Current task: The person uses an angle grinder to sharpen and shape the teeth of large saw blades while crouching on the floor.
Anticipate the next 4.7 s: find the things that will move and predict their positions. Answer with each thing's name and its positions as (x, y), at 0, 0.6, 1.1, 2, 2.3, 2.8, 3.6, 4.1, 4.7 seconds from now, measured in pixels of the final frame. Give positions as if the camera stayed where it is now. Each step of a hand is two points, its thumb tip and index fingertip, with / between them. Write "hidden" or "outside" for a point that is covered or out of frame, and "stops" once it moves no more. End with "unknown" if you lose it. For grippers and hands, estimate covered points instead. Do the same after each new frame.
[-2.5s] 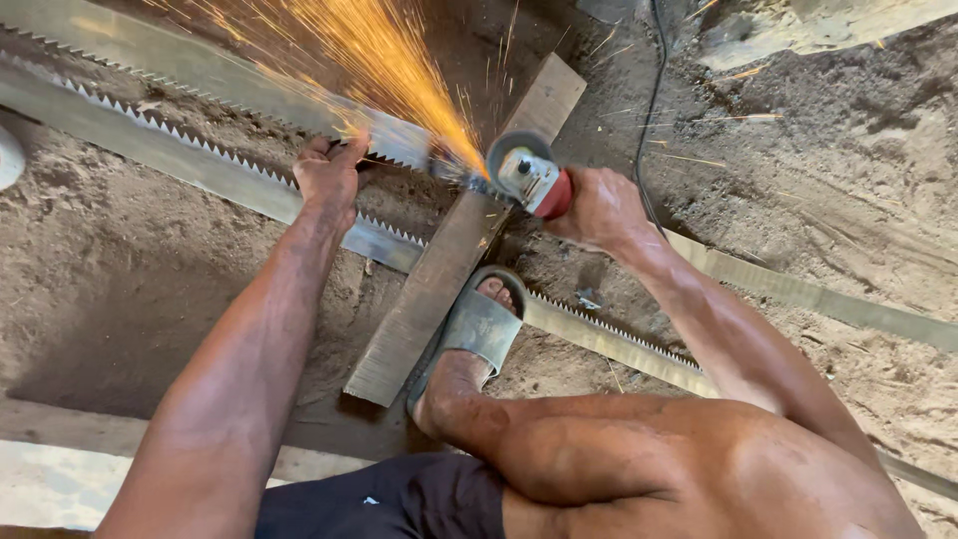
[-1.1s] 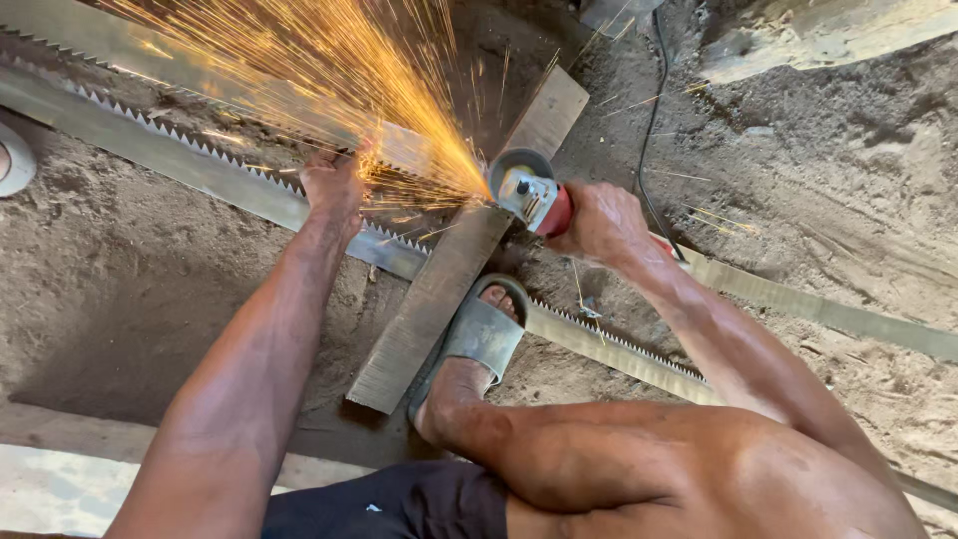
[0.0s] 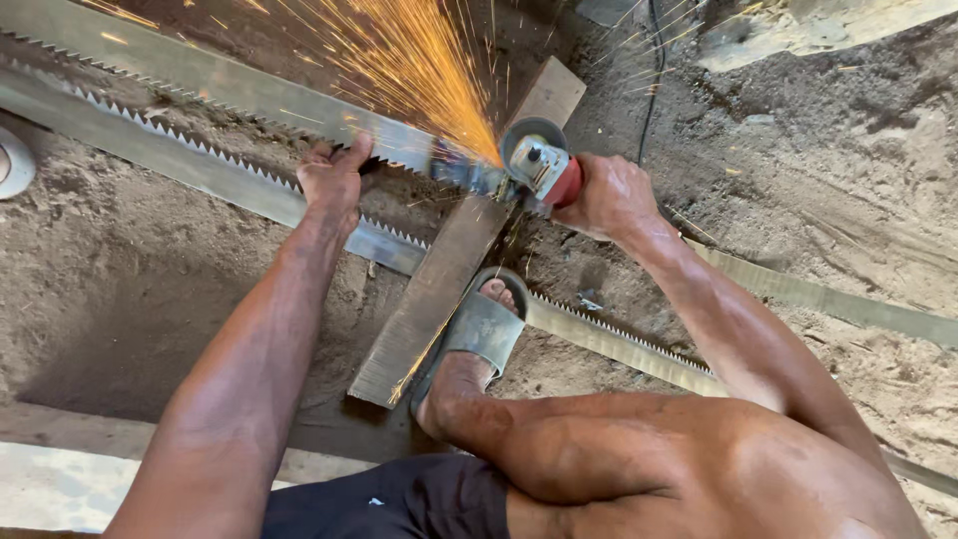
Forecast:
red angle grinder: (560, 178) (557, 181) (556, 176) (556, 190) (557, 187) (557, 189) (558, 189) (555, 194) (559, 198)
left hand: (366, 140)/(344, 142) (370, 135)/(345, 141) (370, 138)/(352, 142) (366, 132)/(344, 131) (370, 131)/(346, 131) (370, 127)/(338, 125) (370, 131)/(345, 128) (375, 124)/(346, 124) (372, 120)/(347, 117)

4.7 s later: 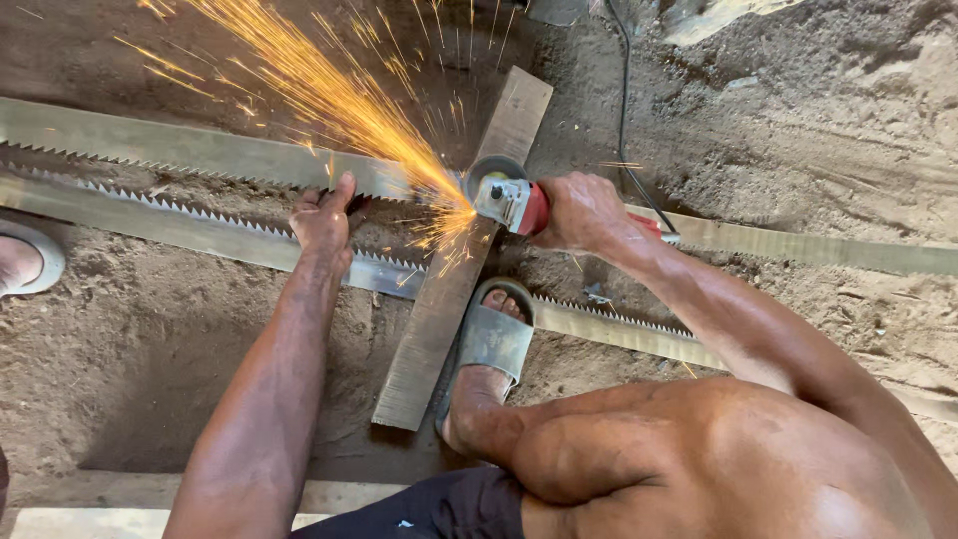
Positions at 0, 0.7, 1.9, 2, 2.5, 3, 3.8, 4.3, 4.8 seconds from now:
red angle grinder: (530, 208) (530, 207) (569, 196) (601, 213) (696, 301) (755, 266) (616, 238) (587, 276) (608, 304)
long band saw blade with a blue weld mark: (434, 186) (432, 187) (442, 192) (449, 206) (449, 206) (449, 206) (449, 206) (417, 230) (437, 225)
left hand: (347, 176)/(325, 178) (341, 177)/(320, 178) (339, 186)/(334, 189) (338, 204)/(341, 206) (520, 305)/(512, 301) (539, 137)/(518, 152) (70, 126)/(164, 84) (358, 237)/(331, 214) (401, 223)/(362, 209)
right hand: (535, 235)/(536, 195) (535, 236)/(538, 196) (542, 219)/(559, 192) (567, 235)/(585, 213) (663, 305)/(677, 285) (738, 260)/(724, 236) (588, 228)/(596, 217) (560, 269)/(569, 263) (563, 287)/(583, 295)

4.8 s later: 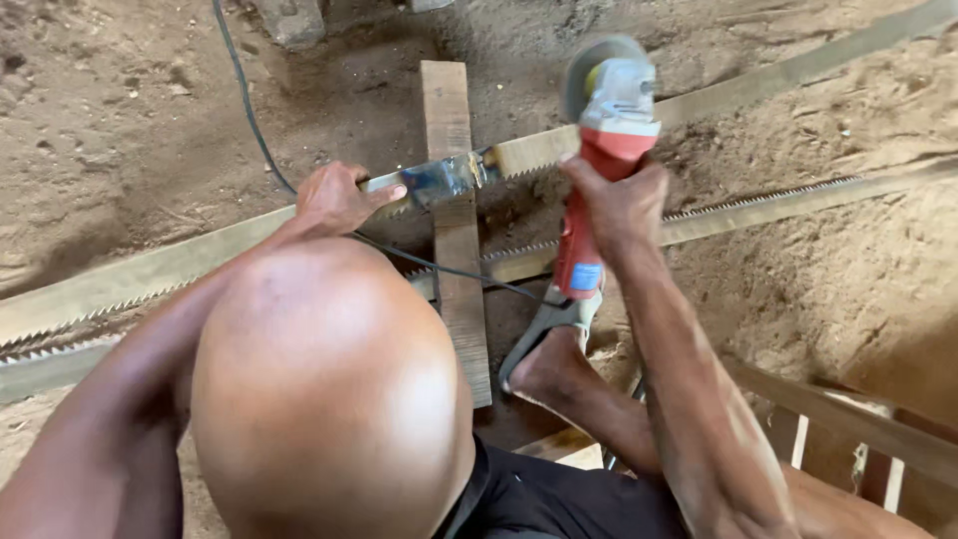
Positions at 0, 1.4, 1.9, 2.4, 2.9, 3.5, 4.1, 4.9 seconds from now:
red angle grinder: (608, 162) (517, 206) (525, 206) (527, 201) (528, 203) (522, 205) (521, 212) (518, 214)
left hand: (401, 196)/(361, 202) (411, 198)/(368, 203) (416, 202)/(378, 199) (416, 202)/(377, 208) (417, 203)/(377, 210) (413, 204)/(373, 214) (416, 202)/(376, 212) (421, 207)/(384, 213)
right hand: (564, 168)/(584, 167) (499, 222)/(515, 210) (503, 221)/(518, 206) (506, 217)/(525, 207) (507, 220)/(518, 211) stops

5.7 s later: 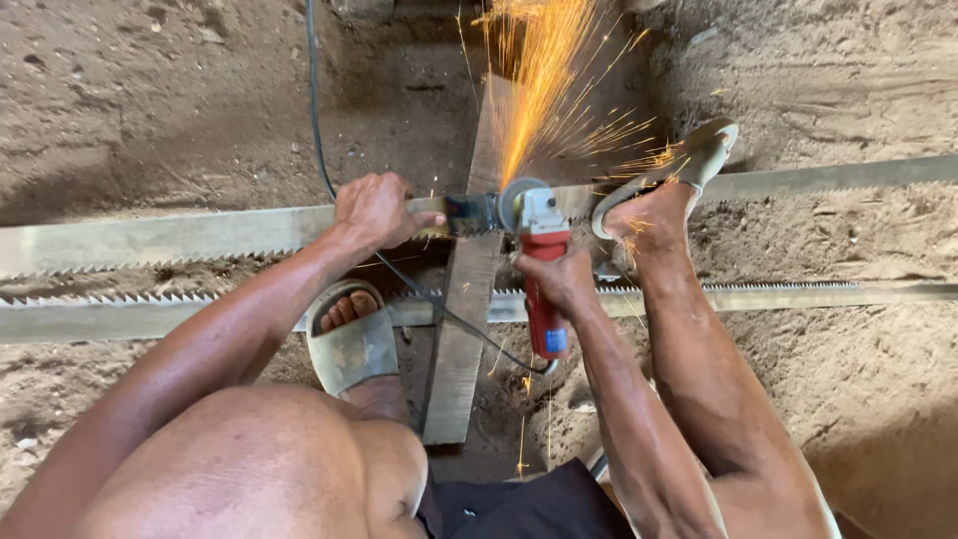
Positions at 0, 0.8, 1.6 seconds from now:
right hand: (523, 256)/(536, 243) (518, 256)/(532, 246) (524, 267)/(532, 262)

